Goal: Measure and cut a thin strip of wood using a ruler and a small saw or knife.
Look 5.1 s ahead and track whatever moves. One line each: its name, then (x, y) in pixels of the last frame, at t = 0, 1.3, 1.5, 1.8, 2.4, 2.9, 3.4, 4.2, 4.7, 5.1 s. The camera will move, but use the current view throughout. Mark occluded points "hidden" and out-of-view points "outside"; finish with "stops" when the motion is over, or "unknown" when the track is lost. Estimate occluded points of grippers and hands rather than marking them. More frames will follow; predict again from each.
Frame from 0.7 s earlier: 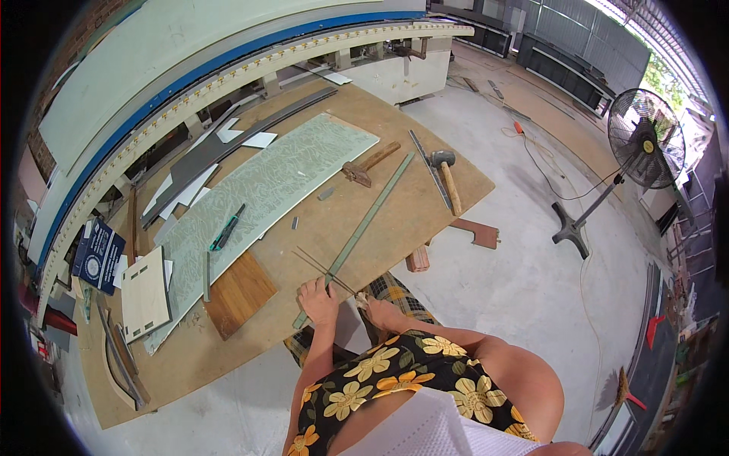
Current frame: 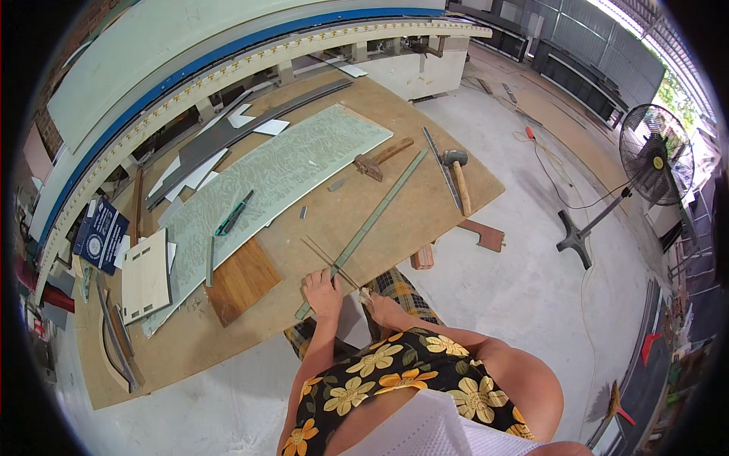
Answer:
long thin green strip: (367, 227) (365, 229) (364, 230) (363, 230) (361, 234) stops
small hand saw: (339, 270) (337, 269) (339, 267) (339, 266) (347, 261) stops

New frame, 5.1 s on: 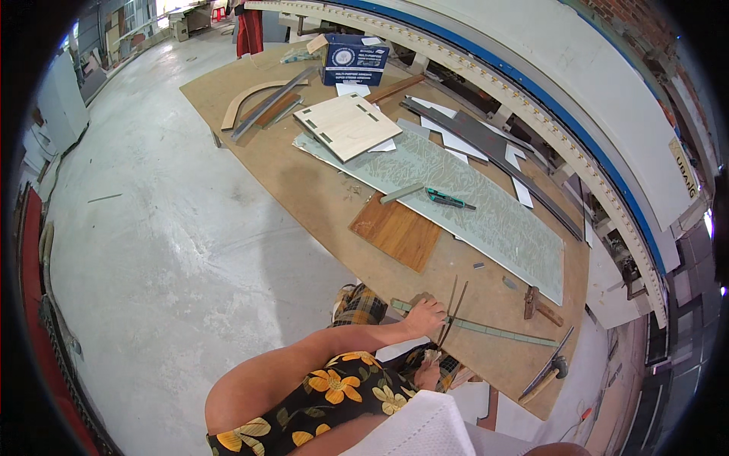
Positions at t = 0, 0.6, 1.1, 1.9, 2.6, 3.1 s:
small hand saw: (450, 319) (448, 312) (438, 315) (442, 316) (436, 315) (436, 312)

